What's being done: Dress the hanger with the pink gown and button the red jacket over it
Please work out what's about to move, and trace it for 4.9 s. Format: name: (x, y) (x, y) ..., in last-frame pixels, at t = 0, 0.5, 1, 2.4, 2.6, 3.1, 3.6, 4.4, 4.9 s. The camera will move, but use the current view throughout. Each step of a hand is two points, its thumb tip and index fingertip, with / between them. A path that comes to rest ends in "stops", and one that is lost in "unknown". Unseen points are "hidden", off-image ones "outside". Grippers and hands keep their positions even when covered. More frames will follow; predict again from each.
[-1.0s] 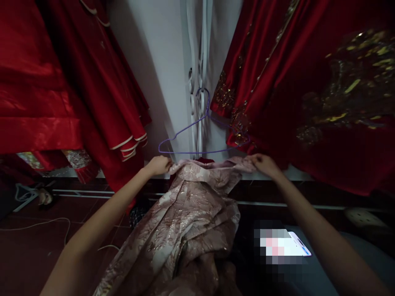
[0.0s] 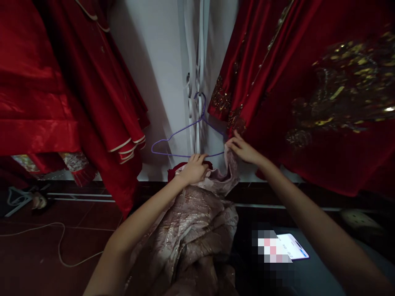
red jacket with flower clasps: (178, 171) (178, 171) (178, 171) (178, 171) (178, 171) (178, 171) (198, 165) (159, 174) (161, 166)
left hand: (208, 171)/(207, 169) (205, 169)/(205, 169) (204, 170)/(204, 168) (153, 152)/(157, 154) (156, 146)/(160, 147) (162, 142)/(168, 146) (175, 176)/(177, 170) (158, 159)/(157, 162) (167, 136)/(163, 137)
right hand: (228, 144)/(228, 148) (257, 145)/(256, 147) (259, 145)/(259, 147) (238, 129)/(237, 131) (236, 130)/(236, 132) (233, 132)/(235, 135) (232, 132)/(234, 135) (230, 134)/(233, 136) (231, 137)/(234, 139)

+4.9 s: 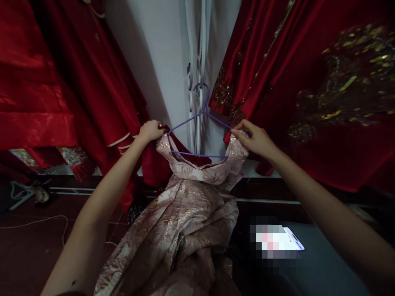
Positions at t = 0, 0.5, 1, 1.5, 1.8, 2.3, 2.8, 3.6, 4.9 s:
pink brocade gown: (190, 214) (190, 215) (190, 214) (187, 216) (188, 217) (190, 223) stops
red jacket with flower clasps: (158, 161) (166, 159) (169, 154) (170, 157) (189, 146) (200, 144) (204, 148) (205, 144) (198, 148)
purple wire hanger: (204, 127) (203, 128) (204, 113) stops
left hand: (167, 131)/(162, 133) (181, 121)/(178, 129) (182, 130)/(179, 135) (180, 133)/(176, 138) (180, 136)/(176, 140) (183, 138)/(179, 140) (187, 138)/(185, 138) (198, 157)/(199, 153) (196, 161)/(198, 158)
right hand: (231, 133)/(235, 135) (230, 135)/(233, 136) (207, 143)/(209, 144) unknown

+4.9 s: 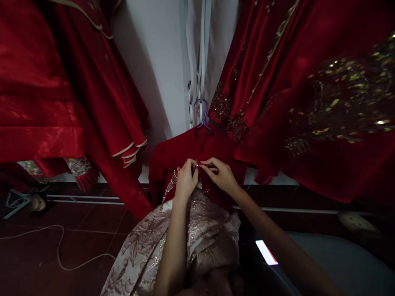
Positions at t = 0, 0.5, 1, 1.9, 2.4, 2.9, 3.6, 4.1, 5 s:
left hand: (197, 171)/(198, 168) (199, 171)/(200, 169) (204, 172)/(205, 171) (201, 172)/(203, 171) (205, 176)/(208, 167) (195, 179)/(204, 167) (178, 173)/(180, 169) (180, 177)/(183, 173) (183, 174)/(183, 168)
right hand: (205, 169)/(202, 166) (206, 169)/(203, 166) (210, 168)/(206, 165) (206, 170)/(203, 166) (208, 166)/(209, 158) (204, 191)/(210, 171) (222, 180)/(226, 175) (207, 194)/(208, 184) (186, 171)/(183, 168)

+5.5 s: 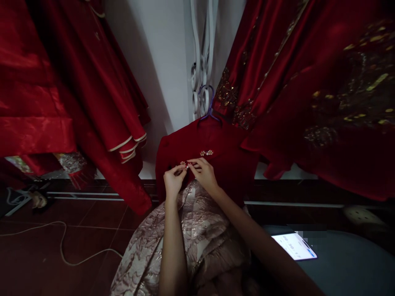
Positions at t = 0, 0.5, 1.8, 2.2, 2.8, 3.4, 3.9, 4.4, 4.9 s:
left hand: (187, 170)/(187, 166) (185, 185)/(183, 178) (182, 181)/(178, 182) (197, 194)/(196, 189) (198, 190)/(197, 187) (194, 188)/(195, 185) (194, 193)/(190, 183) (194, 193)/(195, 186) (195, 192)/(195, 188)
right hand: (191, 166)/(188, 162) (211, 178)/(209, 179) (207, 188)/(209, 185) (208, 188)/(209, 186) (200, 185)/(201, 184) (200, 184)/(200, 184) (200, 183)/(201, 180) (211, 185)/(209, 184) (203, 189)/(201, 182)

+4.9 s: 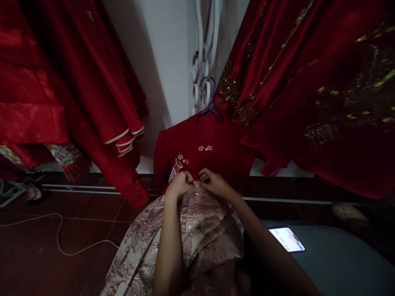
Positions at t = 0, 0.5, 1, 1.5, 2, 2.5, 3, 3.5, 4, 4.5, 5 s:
pink brocade gown: (193, 227) (193, 227) (193, 227) (193, 227) (193, 227) (193, 227) (193, 227) (193, 227) (193, 227) (193, 227) (201, 219)
red jacket with flower clasps: (204, 153) (205, 153) (205, 152) (206, 152) (206, 152) (208, 151) (211, 153) (221, 150) (228, 155) (221, 142) (227, 142)
left hand: (192, 187)/(192, 183) (193, 182)/(194, 181) (196, 172)/(190, 166) (183, 162)/(184, 160) (183, 161)/(184, 161) (189, 162)/(186, 164) (209, 151)/(208, 150) (212, 149)/(213, 151) (201, 140)/(202, 130) (180, 142)/(177, 124) (159, 140)/(159, 139)
right hand: (200, 183)/(199, 177) (199, 181)/(198, 178) (201, 183)/(200, 180) (207, 190)/(204, 187) (206, 192)/(203, 188) (211, 193)/(206, 189) (222, 201)/(216, 197) (226, 180)/(217, 176) (205, 133)/(208, 126) (226, 130)/(236, 131) (252, 140)/(249, 145)

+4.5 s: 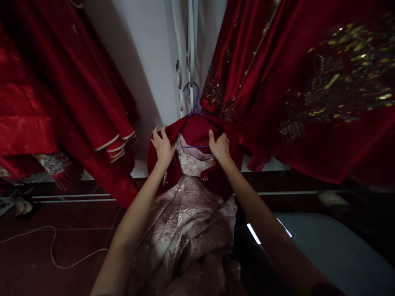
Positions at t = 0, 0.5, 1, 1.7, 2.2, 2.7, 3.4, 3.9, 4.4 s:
red jacket with flower clasps: (196, 144) (202, 144) (162, 176) stops
left hand: (169, 145)/(166, 128) (150, 144)/(150, 143) (162, 152)/(160, 143) (155, 149)/(151, 158) (200, 157)/(197, 159) (200, 167)/(200, 166) (200, 167)/(199, 166) (203, 164)/(203, 164) (150, 147)/(152, 150)
right hand: (211, 132)/(221, 132) (233, 139)/(233, 144) (242, 132)/(239, 131) (249, 152)/(247, 148) (232, 154)/(228, 149) unknown

